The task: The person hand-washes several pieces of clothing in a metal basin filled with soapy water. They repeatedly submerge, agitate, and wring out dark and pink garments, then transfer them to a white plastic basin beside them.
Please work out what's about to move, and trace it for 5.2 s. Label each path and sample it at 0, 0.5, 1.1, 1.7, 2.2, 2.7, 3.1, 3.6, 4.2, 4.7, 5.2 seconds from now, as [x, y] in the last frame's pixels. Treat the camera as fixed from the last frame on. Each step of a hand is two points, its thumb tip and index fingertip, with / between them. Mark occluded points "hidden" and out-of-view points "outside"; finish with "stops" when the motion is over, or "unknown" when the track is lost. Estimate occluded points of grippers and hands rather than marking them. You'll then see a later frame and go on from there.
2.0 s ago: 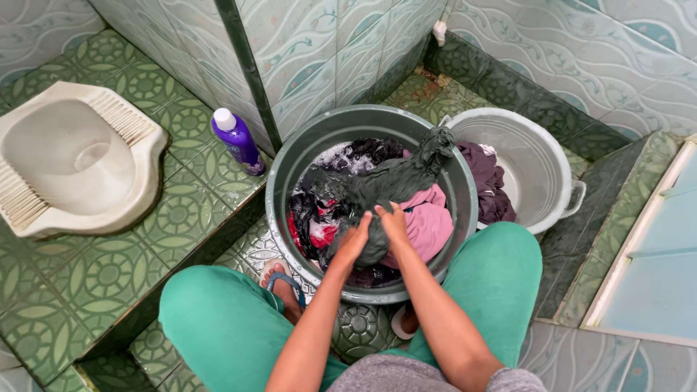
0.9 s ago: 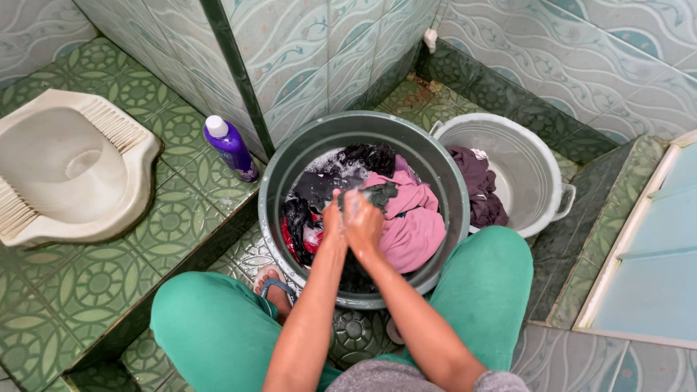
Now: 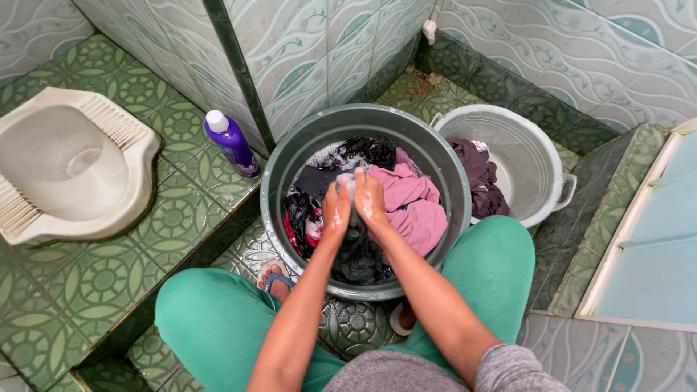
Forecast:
dark green garment: [355, 237] [367, 197] [359, 207] [363, 210] [348, 221] [343, 210] [356, 213] [370, 208] [351, 210] [346, 196] [343, 149]
left hand: [343, 178]/[343, 182] [331, 189]/[319, 184] [334, 184]/[326, 176] [343, 201]/[352, 209] [337, 202]/[348, 203] [333, 189]/[337, 196] [352, 186]/[358, 195] [327, 177]/[341, 180] [334, 170]/[342, 190] [322, 149]/[344, 155] [271, 117]/[268, 111]
right hand: [358, 166]/[356, 179] [406, 116]/[399, 130] [401, 155]/[405, 150] [330, 238]/[336, 238] [352, 191]/[344, 201] [345, 197]/[351, 201] [350, 182]/[345, 193] [316, 189]/[329, 184] [347, 179]/[345, 191] [354, 137]/[343, 136] [445, 80]/[437, 79]

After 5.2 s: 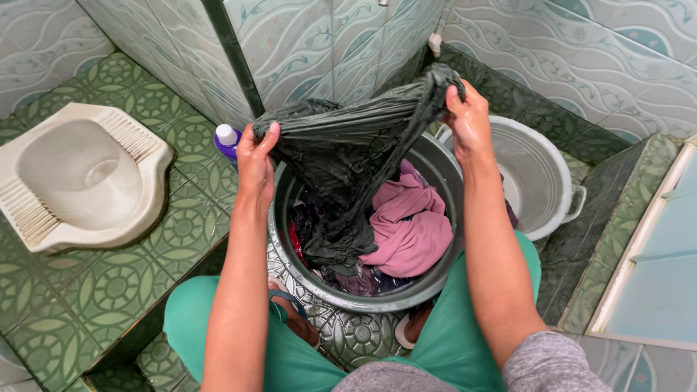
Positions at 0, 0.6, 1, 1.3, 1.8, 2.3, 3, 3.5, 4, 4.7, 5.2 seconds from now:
dark green garment: [346, 158] [344, 214] [325, 219] [335, 225] [340, 207] [364, 200] [357, 225] [347, 214] [357, 225] [357, 167] [371, 191]
left hand: [277, 127]/[273, 122] [346, 216]/[331, 229] [335, 214]/[347, 222] [352, 217]/[356, 229] [331, 195]/[334, 198] [369, 182]/[369, 182] [348, 191]/[352, 199] [324, 209]/[336, 213] [338, 180]/[340, 182] [283, 154]/[277, 151] [345, 206]/[346, 197]
right hand: [447, 89]/[438, 88] [373, 205]/[376, 201] [351, 217]/[354, 222] [352, 211]/[355, 214] [349, 210]/[353, 217] [381, 166]/[363, 176] [365, 190]/[355, 201] [354, 195]/[357, 186] [359, 167]/[358, 178] [436, 91]/[437, 100] [371, 192]/[372, 194]

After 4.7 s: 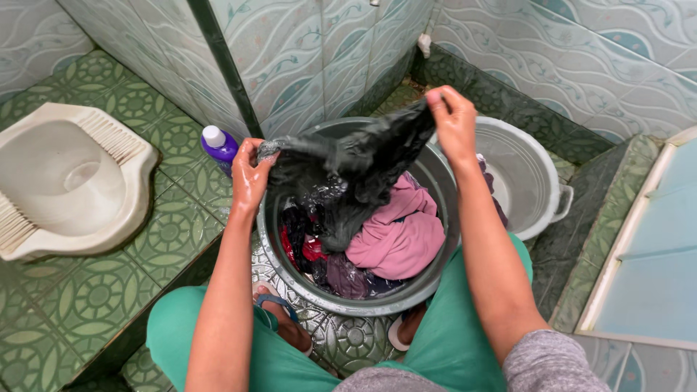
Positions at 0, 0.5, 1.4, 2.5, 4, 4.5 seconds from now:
dark green garment: [351, 169] [364, 192] [368, 199] [365, 219] [359, 218] [377, 187]
left hand: [275, 155]/[269, 152] [338, 208]/[339, 199] [349, 193]/[354, 196] [350, 200]/[356, 208] [360, 210]/[344, 177] [351, 198]/[336, 177]
right hand: [430, 92]/[432, 102] [364, 193]/[365, 195] [373, 189]/[372, 199] [361, 182]/[363, 186] [373, 146]/[369, 163] [432, 120]/[428, 137]

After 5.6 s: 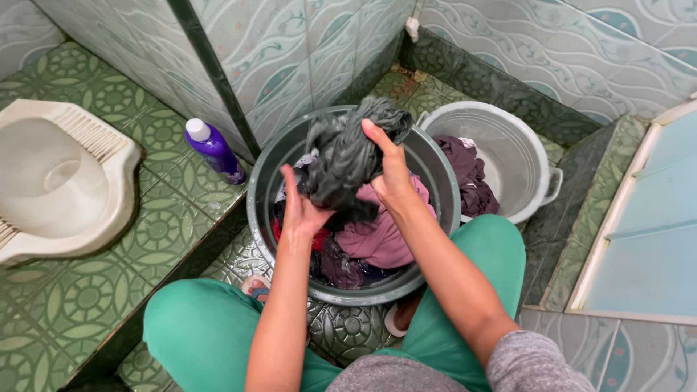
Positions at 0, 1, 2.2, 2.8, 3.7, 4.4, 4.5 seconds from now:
dark green garment: [348, 158] [371, 197] [470, 125] [479, 150] stops
black garment: [350, 147] [350, 147] [350, 147] [350, 147] [360, 166] [360, 183] [344, 174]
left hand: [290, 173]/[328, 171] [384, 220]/[356, 169] [335, 158]/[331, 150] [306, 155]/[307, 150] [300, 202]/[300, 195] [315, 204]/[311, 196] [321, 208]/[310, 192]
right hand: [367, 126]/[363, 117] [357, 177]/[357, 170] [473, 132]/[454, 147] [397, 154]/[391, 152] [336, 187]/[339, 156] [353, 195]/[360, 190] [354, 173]/[353, 168]

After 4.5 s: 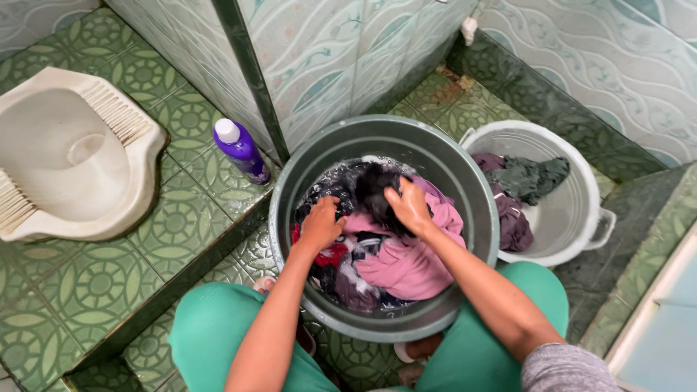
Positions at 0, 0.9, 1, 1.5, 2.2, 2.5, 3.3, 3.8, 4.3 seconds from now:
black garment: [379, 194] [372, 181] [354, 168] [343, 207] [358, 198] [355, 207] [340, 211] [323, 174] [333, 188]
mauve striped garment: [431, 191] [431, 191] [431, 191] [431, 191] [431, 191] [431, 191] [426, 213] [410, 201] [402, 242]
left hand: [345, 219]/[335, 200] [314, 162]/[319, 161] [292, 154]/[298, 170] [303, 202]/[296, 209] [350, 227]/[338, 199] [347, 220]/[337, 209] [337, 222]/[326, 230] [298, 143]/[288, 160] [326, 154]/[313, 168]
right hand: [388, 190]/[387, 183] [398, 146]/[394, 141] [397, 143]/[393, 134] [387, 206]/[391, 188] [357, 222]/[355, 215] [358, 218]/[354, 212] [379, 213]/[385, 214] [411, 124]/[411, 136] [370, 203]/[376, 172]

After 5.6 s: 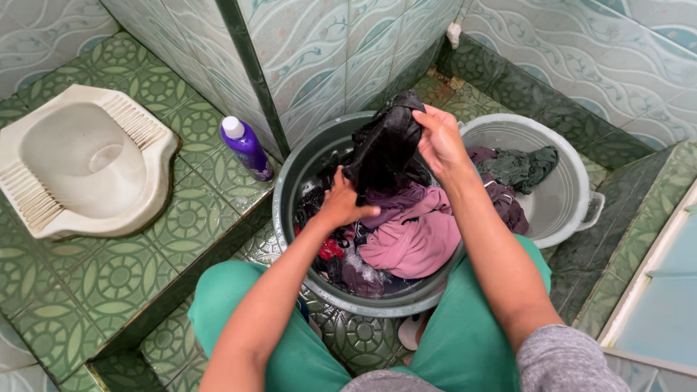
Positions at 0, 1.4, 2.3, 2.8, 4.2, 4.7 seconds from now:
black garment: [383, 152] [332, 189] [353, 174] [366, 211] [349, 188] [343, 190]
left hand: [376, 206]/[356, 167] [315, 153]/[314, 145] [307, 152]/[292, 134] [354, 209]/[344, 191] [368, 182]/[378, 194] [369, 177]/[379, 187]
right hand: [418, 113]/[408, 108] [369, 188]/[371, 177] [402, 131]/[404, 129] [367, 204]/[367, 186] [381, 178]/[380, 187] [385, 173]/[381, 183]

